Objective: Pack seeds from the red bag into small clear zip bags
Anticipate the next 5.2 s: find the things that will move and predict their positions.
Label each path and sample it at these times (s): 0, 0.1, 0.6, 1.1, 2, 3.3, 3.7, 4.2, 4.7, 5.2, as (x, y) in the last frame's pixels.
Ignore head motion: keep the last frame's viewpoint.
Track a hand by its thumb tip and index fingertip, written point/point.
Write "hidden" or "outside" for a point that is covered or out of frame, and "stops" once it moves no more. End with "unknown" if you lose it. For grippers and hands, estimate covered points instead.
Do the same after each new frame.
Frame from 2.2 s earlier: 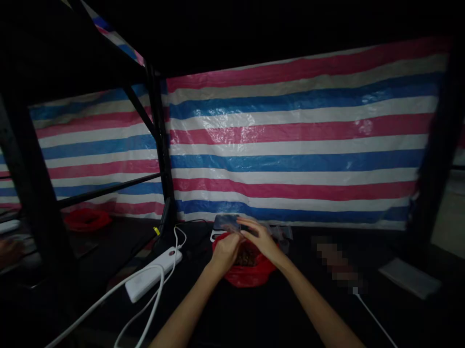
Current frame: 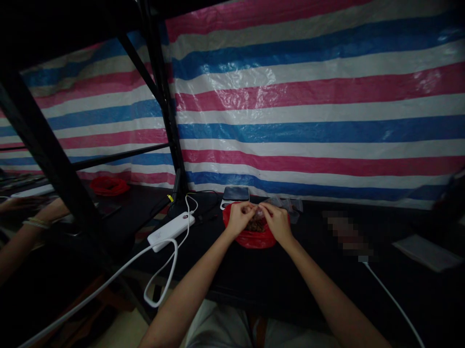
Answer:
small clear zip bag: (258, 215) (258, 215) (257, 217) (257, 215) (250, 202) (253, 213) (256, 209) stops
left hand: (257, 207)/(256, 212) (257, 207)/(256, 212) (257, 212)/(257, 215) (255, 215)/(255, 217) (247, 201)/(242, 197) (248, 202)/(249, 203) (251, 208)/(251, 204) (248, 204)/(246, 205) (249, 214)/(247, 213) (249, 216)/(247, 215)
right hand: (261, 207)/(255, 205) (261, 206)/(255, 204) (260, 214)/(253, 213) (261, 211)/(257, 203) (258, 211)/(256, 211) (263, 205)/(258, 200) (264, 204)/(260, 201) (260, 207)/(258, 202) (261, 208)/(259, 207) (261, 214)/(260, 214)

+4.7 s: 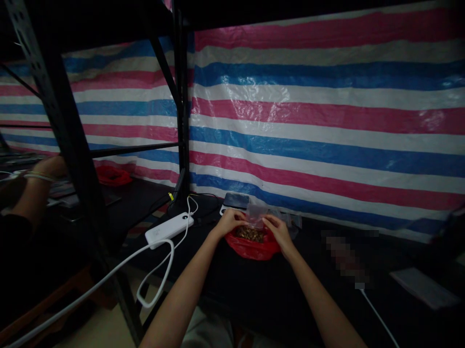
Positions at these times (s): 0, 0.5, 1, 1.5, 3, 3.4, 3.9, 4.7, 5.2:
small clear zip bag: (256, 214) (256, 215) (258, 218) (259, 222) (261, 224) (259, 222) (258, 222) (258, 215) (260, 225)
left hand: (249, 222)/(248, 221) (249, 224)/(247, 222) (249, 221)/(247, 221) (250, 222)/(247, 222) (251, 224)/(253, 227) (252, 224)/(253, 226) (256, 225)/(253, 228) (254, 222)/(251, 222) (269, 231)/(273, 226)

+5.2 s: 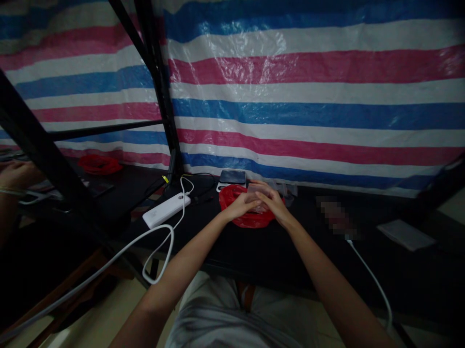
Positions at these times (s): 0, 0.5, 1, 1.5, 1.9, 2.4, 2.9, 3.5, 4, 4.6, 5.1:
small clear zip bag: (256, 198) (259, 209) (256, 209) (256, 209) (255, 208) (254, 204) (254, 205) (254, 204) (254, 205) (253, 204) (256, 201)
left hand: (264, 203)/(269, 197) (267, 208)/(267, 211) (267, 208)/(265, 209) (268, 208)/(264, 209) (266, 208)/(262, 211) (265, 206)/(262, 206) (266, 207)/(262, 207) (265, 207)/(263, 207) (264, 206)/(262, 207) (263, 204)/(260, 207) (255, 190)/(265, 203)
right hand: (256, 193)/(250, 187) (253, 194)/(248, 192) (253, 194)/(248, 192) (252, 195)/(249, 192) (252, 195)/(248, 193) (252, 194)/(248, 193) (252, 195)/(247, 193) (252, 194)/(247, 193) (251, 193)/(247, 192) (252, 193)/(246, 190) (262, 186)/(254, 189)

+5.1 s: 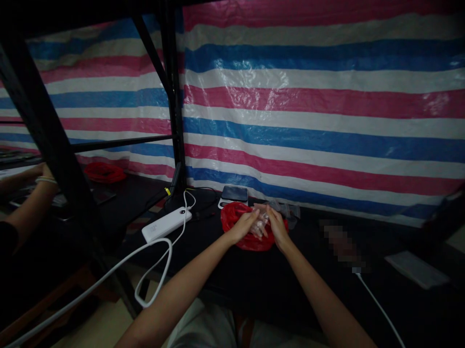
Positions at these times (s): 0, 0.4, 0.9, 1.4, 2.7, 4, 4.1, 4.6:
small clear zip bag: (259, 221) (260, 220) (254, 225) (259, 222) (267, 204) (411, 266) (410, 265) (413, 268)
left hand: (259, 210)/(268, 224) (257, 207)/(267, 220) (251, 204)/(252, 212) (256, 208)/(255, 214) (254, 206)/(249, 217) (250, 204)/(247, 215) stops
right hand: (266, 206)/(257, 208) (267, 205)/(260, 205) (262, 208)/(256, 207) (265, 207)/(262, 205) (267, 214)/(267, 213) (417, 272)/(428, 286) (422, 271)/(436, 286) (287, 203)/(293, 208)

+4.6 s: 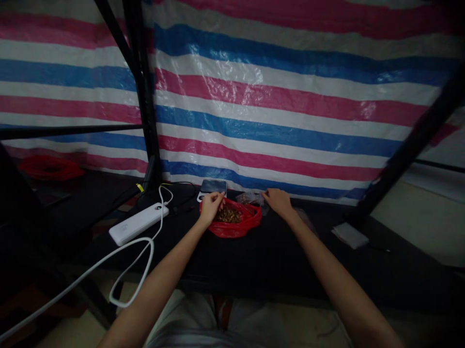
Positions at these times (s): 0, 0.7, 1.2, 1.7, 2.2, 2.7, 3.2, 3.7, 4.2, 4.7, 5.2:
small clear zip bag: (256, 199) (228, 200) (228, 204) (228, 201) (229, 201) (236, 196) (232, 199) (223, 187) (221, 193) (224, 195) (221, 191)
left hand: (225, 193)/(224, 204) (229, 196)/(231, 200) (229, 195)/(232, 200) (230, 196)/(233, 198) (228, 197)/(232, 198) (234, 202)/(236, 203) (235, 202)/(232, 195) (231, 195)/(222, 185) (226, 203)/(230, 189) (224, 198)/(223, 193) (225, 193)/(223, 193)
right hand: (261, 193)/(266, 197) (233, 195)/(232, 195) (236, 202)/(229, 197) (234, 199)/(231, 194) (235, 199)/(232, 196) (244, 194)/(241, 192) (241, 194)/(238, 194) (239, 195)/(238, 193) (241, 197)/(235, 198) (238, 207)/(239, 204) (240, 201)/(239, 201)

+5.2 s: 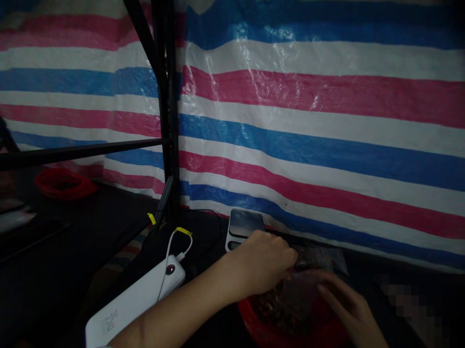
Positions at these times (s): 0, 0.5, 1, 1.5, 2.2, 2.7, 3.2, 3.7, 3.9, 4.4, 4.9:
small clear zip bag: (298, 292) (300, 295) (300, 297) (301, 294) (296, 286) (297, 287) (300, 276) (304, 269) (306, 269) (306, 263) (306, 264)
left hand: (292, 275)/(285, 270) (297, 278)/(287, 278) (299, 280)/(288, 276) (297, 303)/(284, 282) (286, 275)/(283, 273) (287, 291)/(280, 278) (286, 276)/(279, 268) (288, 268)/(283, 264) (290, 269)/(281, 260) (282, 262)/(279, 262) (291, 267)/(284, 262)
right hand: (314, 286)/(305, 277) (321, 290)/(312, 286) (321, 291)/(313, 286) (312, 284)/(307, 282) (309, 284)/(305, 280) (305, 286)/(300, 282) (305, 285)/(304, 286) (308, 285)/(307, 289) (312, 281)/(313, 286) (312, 282)/(312, 287) (317, 278)/(317, 283)

